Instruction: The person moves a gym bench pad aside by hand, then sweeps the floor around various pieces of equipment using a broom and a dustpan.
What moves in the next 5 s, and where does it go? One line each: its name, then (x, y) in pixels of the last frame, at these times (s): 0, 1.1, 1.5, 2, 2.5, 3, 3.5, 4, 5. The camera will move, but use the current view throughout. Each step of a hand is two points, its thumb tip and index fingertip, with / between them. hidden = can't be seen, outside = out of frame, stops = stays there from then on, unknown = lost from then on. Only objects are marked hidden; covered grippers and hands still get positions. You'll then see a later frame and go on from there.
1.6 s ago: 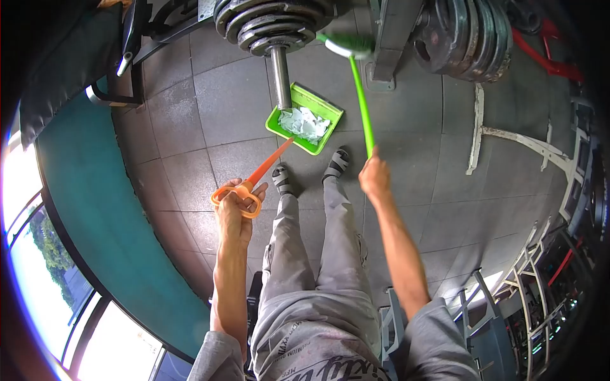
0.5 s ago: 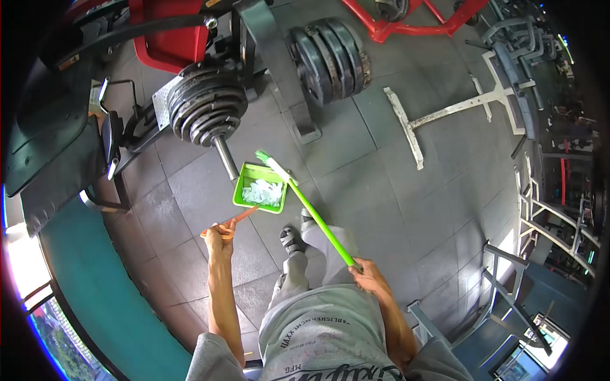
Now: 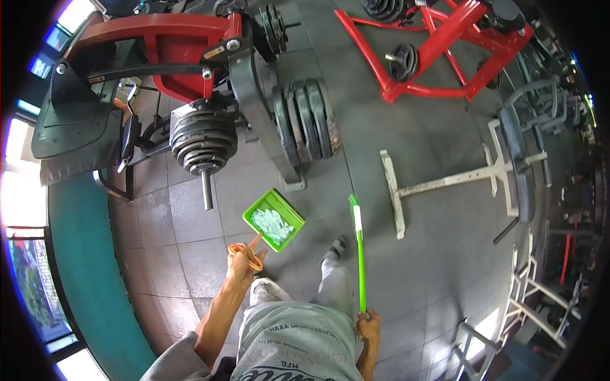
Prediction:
green dustpan with orange handle: (273, 222) (390, 52) (348, 22) outside outside outside outside outside outside
green broom: (360, 257) (416, 79) (385, 36) outside outside outside outside outside outside
left hand: (250, 251)/(246, 253) (386, 63)/(387, 63) (355, 28)/(355, 29) outside outside outside outside outside outside
right hand: (359, 313)/(361, 309) (447, 118)/(446, 120) (418, 55)/(418, 59) outside/(371, 4) outside outside outside outside outside

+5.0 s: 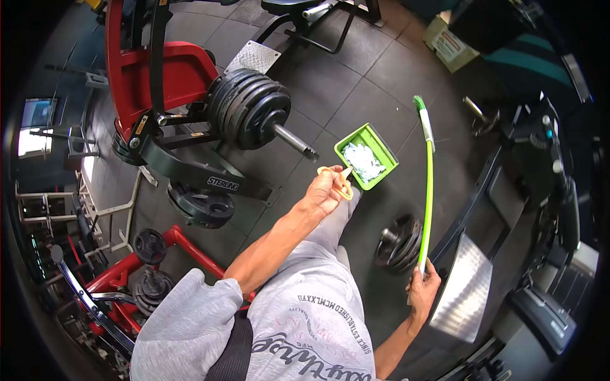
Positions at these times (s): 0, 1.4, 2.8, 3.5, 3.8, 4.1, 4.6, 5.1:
green dustpan with orange handle: (365, 158) (361, 59) (351, 77) (342, 76) (338, 87) (337, 75) (343, 70) (346, 66)
green broom: (429, 190) (416, 72) (350, 52) (353, 57) (334, 76) (351, 78) (372, 49) (384, 55)
left hand: (338, 184)/(338, 169) (339, 75)/(330, 80) (330, 74)/(328, 79) (333, 84)/(332, 86) (331, 103)/(329, 106) (335, 95)/(332, 99) (338, 89)/(336, 92) (330, 83)/(330, 86)
right hand: (414, 268)/(421, 258) (440, 97)/(437, 98) (365, 71)/(365, 67) (359, 76)/(361, 73) (354, 95)/(353, 90) (390, 87)/(385, 82) (400, 65)/(398, 63) (422, 61)/(419, 59)

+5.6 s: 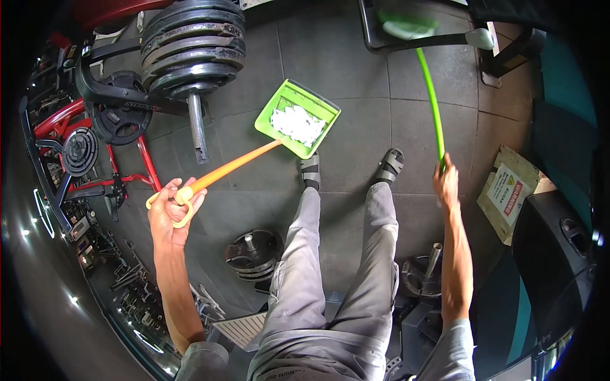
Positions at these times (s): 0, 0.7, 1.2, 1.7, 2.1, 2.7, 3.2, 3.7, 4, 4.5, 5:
green dustpan with orange handle: (297, 120) (284, 125) (279, 121) (308, 105) (320, 105) (318, 101) (296, 112) (274, 122) (276, 121) (279, 123) (284, 126)
green broom: (433, 100) (407, 122) (404, 155) (385, 144) (450, 88) (324, 62) (323, 72) (270, 78) (267, 77) (269, 88) (317, 103)
left hand: (172, 187)/(178, 183) (173, 178)/(179, 174) (168, 171)/(175, 172) (170, 177)/(175, 182) (177, 181)/(185, 175) (182, 181)/(189, 174) (154, 227)/(164, 230) (155, 226)/(164, 223) (151, 213)/(157, 214) (152, 223)/(160, 220) (158, 220)/(169, 215)
right hand: (439, 167)/(446, 157) (424, 199)/(430, 188) (428, 248)/(434, 235) (406, 242)/(412, 231) (429, 135)/(436, 134) (302, 120)/(317, 111) (310, 120)/(319, 114) (254, 124)/(266, 118) (249, 131)/(259, 125) (272, 131)/(276, 125) (333, 140)/(333, 134)

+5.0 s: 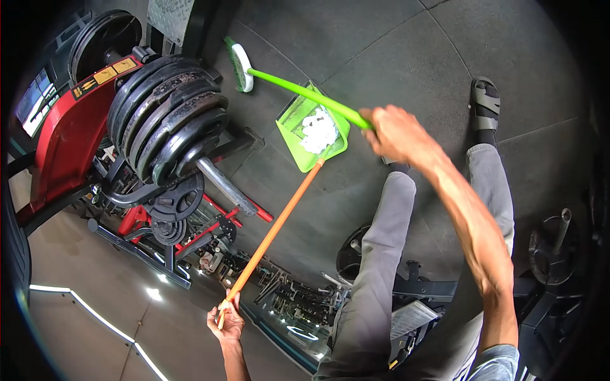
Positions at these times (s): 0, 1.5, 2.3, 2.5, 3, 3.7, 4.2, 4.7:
green dustpan with orange handle: (314, 129) (285, 149) (262, 168) (264, 170) (270, 196) (274, 205) (277, 205) (324, 137)
green broom: (310, 94) (272, 166) (301, 176) (290, 208) (310, 206) (336, 209) (544, 246) (496, 245)
left hand: (215, 308)/(227, 295) (220, 311)/(225, 308) (202, 305)/(208, 304) (203, 304)/(209, 303) (215, 315)/(220, 316) (228, 306)/(232, 306) (217, 325)/(214, 321) (183, 318)/(181, 317)
right hand: (368, 136)/(365, 122) (319, 197)/(317, 185) (343, 252)/(351, 218) (336, 304)/(346, 260) (357, 289)/(369, 248) (394, 291)/(400, 293) (483, 375)/(503, 350) (459, 357)/(474, 329)

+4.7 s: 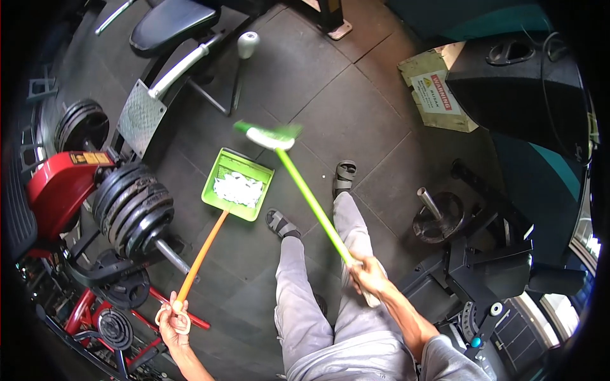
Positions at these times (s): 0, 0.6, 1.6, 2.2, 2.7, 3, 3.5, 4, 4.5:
green dustpan with orange handle: (237, 186) (301, 115) (354, 43) (350, 32) (341, 27) (341, 29) (355, 36) (379, 68) (406, 116)
green broom: (312, 201) (418, 52) outside (420, 32) (399, 70) (420, 37) (374, 119) (420, 117) (460, 212)
left hand: (170, 308)/(168, 307) (189, 253)/(184, 250) (256, 91)/(248, 90) (261, 66)/(257, 66) (256, 66)/(252, 65) (257, 62)/(252, 63) (266, 53)/(264, 51) (274, 58)/(271, 55) (293, 85)/(289, 95)
right hand: (352, 267)/(349, 252) (415, 85)/(418, 80) (401, 16)/(402, 14) (431, 77)/(433, 72) (420, 132)/(419, 122) (407, 65)/(412, 62) (412, 193)/(408, 177) (415, 188)/(417, 175) (435, 295)/(434, 279)

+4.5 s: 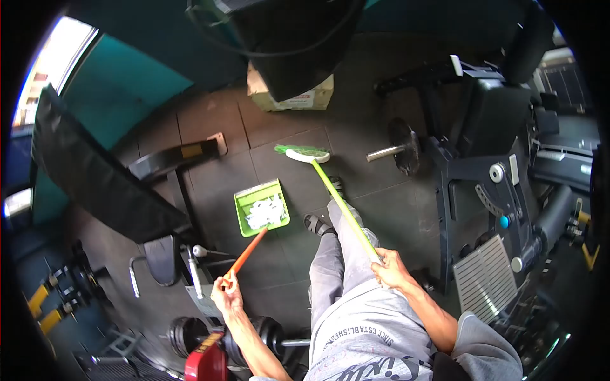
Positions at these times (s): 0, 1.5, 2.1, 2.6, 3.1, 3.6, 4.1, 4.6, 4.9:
green dustpan with orange handle: (262, 209) (343, 106) (342, 100) (343, 104) (346, 103) (356, 106) (349, 129) (328, 167) (324, 166)
green broom: (341, 203) (377, 49) (411, 96) (387, 51) (424, 105) (398, 80) (403, 153) (361, 185) (358, 210)
left hand: (219, 276)/(222, 280) (261, 136)/(263, 140) (259, 130)/(265, 134) (253, 133)/(265, 139) (258, 129)/(267, 134) (281, 129)/(280, 136) (256, 163)/(257, 171) (241, 190)/(241, 200) (228, 190)/(232, 199)
right hand: (372, 264)/(370, 252) (386, 77)/(387, 74) (435, 135)/(433, 131) (395, 84)/(397, 80) (449, 139)/(442, 139) (397, 111)/(399, 109) (401, 198)/(399, 190) (351, 231)/(353, 227) (366, 269)/(370, 255)

